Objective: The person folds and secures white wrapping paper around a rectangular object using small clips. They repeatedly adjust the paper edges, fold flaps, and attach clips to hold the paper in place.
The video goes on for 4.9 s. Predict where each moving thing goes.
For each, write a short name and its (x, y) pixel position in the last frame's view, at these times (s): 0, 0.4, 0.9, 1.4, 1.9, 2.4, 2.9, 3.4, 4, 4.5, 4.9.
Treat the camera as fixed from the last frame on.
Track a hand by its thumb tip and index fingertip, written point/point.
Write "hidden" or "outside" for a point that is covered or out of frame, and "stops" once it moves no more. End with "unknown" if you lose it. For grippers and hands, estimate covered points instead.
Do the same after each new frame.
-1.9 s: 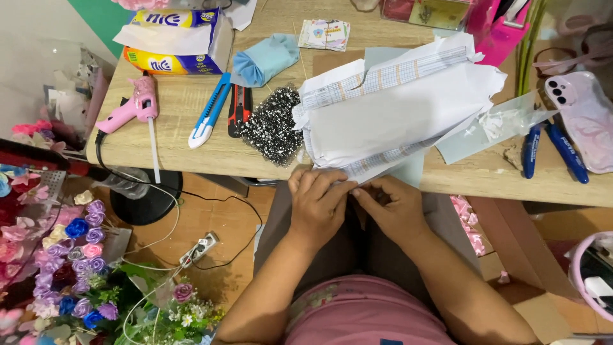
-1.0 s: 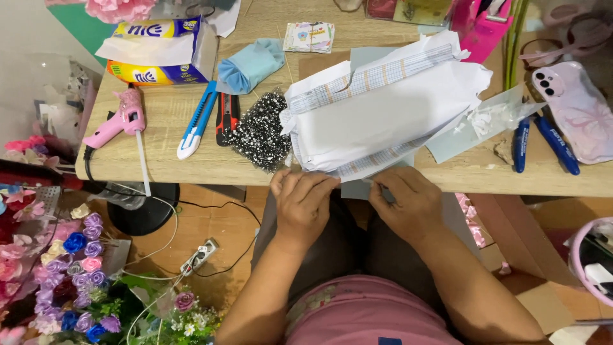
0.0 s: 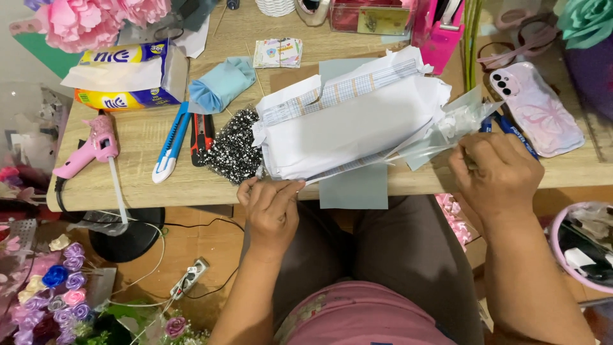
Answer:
white paper-wrapped rectangular package: (352, 128) (352, 128) (353, 135) (349, 134) (349, 134) (348, 134) (344, 132) (344, 131) (339, 124) (330, 121) (331, 117)
torn white wrapping paper with printed grid: (345, 88) (347, 90) (346, 94) (346, 94) (344, 94) (344, 94) (340, 92) (341, 91) (336, 84) (328, 79) (330, 75)
thin strip of clear tape: (385, 161) (389, 161) (402, 202) (394, 182) (388, 167) (393, 167) (400, 166) (399, 170) (404, 171) (408, 193) (471, 99)
left hand: (283, 185)/(303, 183) (286, 186)/(306, 185) (353, 186)/(365, 172) (373, 159)/(376, 167) (374, 159)/(371, 168) (375, 160)/(369, 168) (373, 163)/(370, 151) (391, 153)/(388, 164) (386, 146)/(393, 152) (371, 140)/(375, 144) (361, 147)/(389, 132)
right hand: (467, 138)/(466, 151) (480, 134)/(479, 149) (478, 272)/(446, 188) (379, 177)/(382, 173) (390, 174)/(387, 163) (399, 172)/(402, 157) (404, 175)/(405, 162) (402, 176)/(401, 175) (404, 177)/(406, 179) (407, 198)/(411, 201) (485, 98)/(490, 98)

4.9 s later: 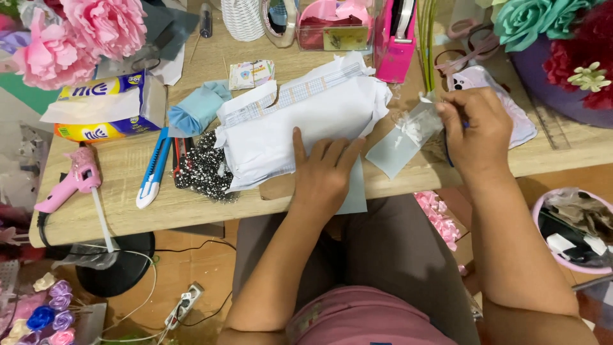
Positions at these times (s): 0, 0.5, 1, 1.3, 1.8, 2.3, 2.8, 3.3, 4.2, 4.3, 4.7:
white paper-wrapped rectangular package: (305, 128) (300, 128) (300, 128) (300, 128) (300, 128) (300, 128) (291, 128) (293, 110) (86, 222) (77, 232) (48, 247)
torn white wrapping paper with printed grid: (299, 90) (292, 90) (292, 90) (292, 90) (292, 90) (292, 90) (292, 90) (292, 90) (313, 122) (310, 123) (319, 119)
thin strip of clear tape: (427, 102) (393, 130) (397, 133) (402, 134) (402, 133) (399, 137) (399, 137) (399, 137) hidden hidden hidden
left hand: (337, 154)/(360, 138) (337, 161)/(343, 144) (407, 172)/(407, 147) (417, 182)/(402, 145) (412, 184)/(398, 149) (397, 169)/(397, 157) (328, 121)/(320, 99) (297, 132)/(278, 79) (152, 208)/(119, 182) (108, 238)/(89, 199) (54, 259)/(50, 216)
right hand: (444, 100)/(447, 100) (408, 137)/(413, 136) (409, 146)/(416, 130) (408, 156)/(416, 131) (421, 161)/(419, 133) (423, 142)/(426, 125) (440, 151)/(444, 141) (401, 153)/(409, 141) (310, 167)/(299, 150) (317, 164)/(310, 166) (345, 149)/(333, 158)

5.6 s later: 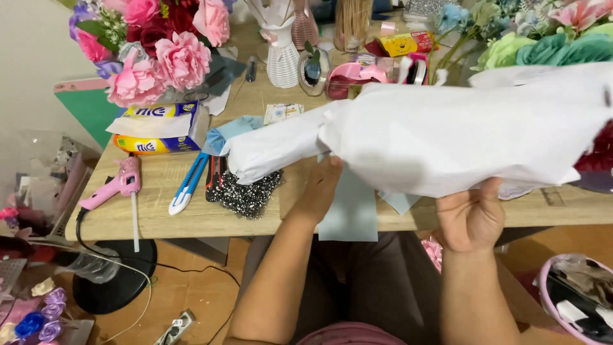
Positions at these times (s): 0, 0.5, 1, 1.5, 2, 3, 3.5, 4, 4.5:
white paper-wrapped rectangular package: (292, 141) (300, 127) stops
torn white wrapping paper with printed grid: (465, 134) (371, 167) (342, 183) (355, 169) (374, 170) (378, 189) (355, 200) (333, 200) (351, 214)
left hand: (337, 156)/(354, 148) (288, 179)/(276, 146) (261, 199)/(246, 163) (261, 207)/(243, 182) (264, 195)/(254, 188) (269, 202)/(270, 182) (258, 206)/(246, 186) (251, 208)/(237, 195) (372, 212)/(336, 153)
right hand: (500, 178)/(487, 145) (542, 207)/(465, 146) (432, 199)/(448, 170) (449, 189)/(470, 170) (467, 182)/(485, 162) (462, 196)/(476, 165) (444, 200)/(456, 175) (435, 196)/(440, 183) (418, 221)/(417, 210)

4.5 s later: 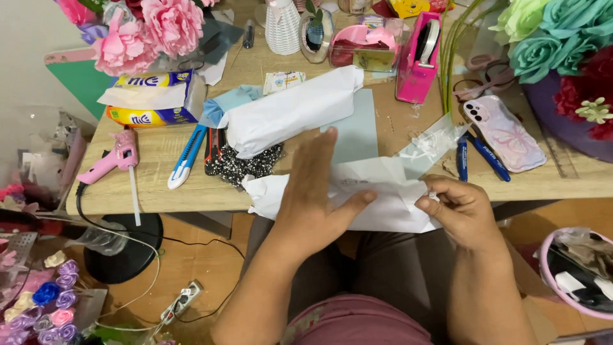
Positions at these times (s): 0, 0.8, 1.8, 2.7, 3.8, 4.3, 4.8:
torn white wrapping paper with printed grid: (350, 196) (352, 220) (313, 108) (326, 131) (324, 135) (323, 136) (303, 136)
left hand: (371, 197)/(332, 134) (361, 175)/(361, 170) (405, 245)/(425, 250) (316, 196)/(340, 195) (316, 193)/(342, 195) (313, 195)/(347, 203) (292, 197)/(323, 199)
right hand: (420, 204)/(419, 192) (416, 201)/(426, 174) (394, 168)/(395, 156) (392, 204)/(441, 166) (358, 191)/(361, 197) (364, 186)/(367, 195) (472, 140)/(473, 145)

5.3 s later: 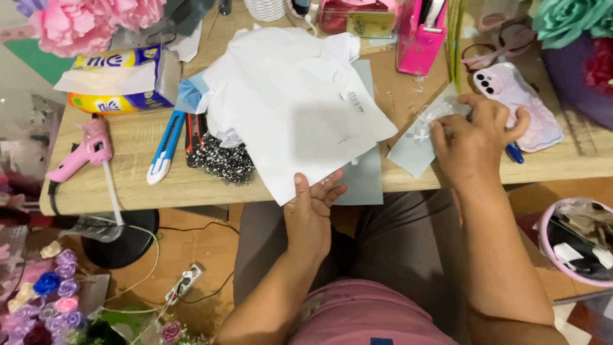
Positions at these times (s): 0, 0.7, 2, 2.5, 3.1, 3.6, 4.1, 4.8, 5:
torn white wrapping paper with printed grid: (297, 110) (302, 111) (307, 112) (301, 111) (309, 116) (304, 116) (298, 115) (280, 109) (279, 109)
left hand: (298, 177)/(332, 179) (302, 170)/(332, 167) (307, 172)/(339, 170) (306, 172)/(337, 175) (333, 169)/(316, 158) (322, 168)/(319, 163) (312, 165)/(327, 171) (285, 170)/(283, 154) (294, 169)/(289, 159)
right hand: (433, 119)/(442, 126) (329, 178)/(331, 178) (340, 168)/(341, 176) (329, 188)/(331, 174) (336, 180)/(333, 186) (342, 181)/(341, 183) (354, 180)/(353, 185) (428, 128)/(429, 130) (418, 141)/(424, 133)

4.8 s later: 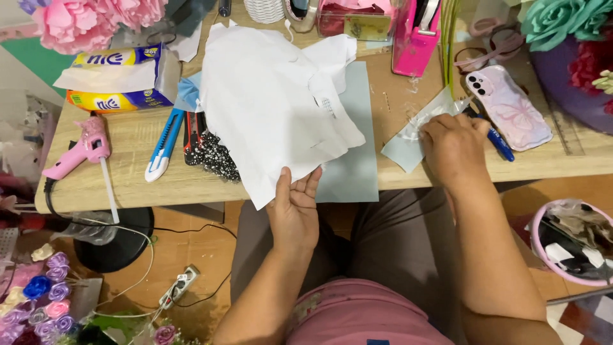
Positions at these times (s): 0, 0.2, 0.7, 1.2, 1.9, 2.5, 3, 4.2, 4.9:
torn white wrapping paper with printed grid: (280, 110) (278, 110) (282, 114) (278, 115) (282, 120) (289, 122) stops
left hand: (284, 170)/(282, 155) (293, 169)/(288, 160) (299, 170)/(287, 153) (295, 169)/(303, 167) (306, 170)/(312, 162) (320, 171)/(326, 164) (315, 171)/(323, 168) (322, 172)/(309, 165) (322, 171)/(309, 164)
right hand: (423, 130)/(424, 133) (414, 143)/(420, 135) (413, 138)/(418, 124) (433, 131)/(536, 122) (340, 172)/(338, 171) (343, 172)/(344, 173) (345, 173)/(343, 174) (342, 188)/(340, 194) (351, 185)/(348, 188)

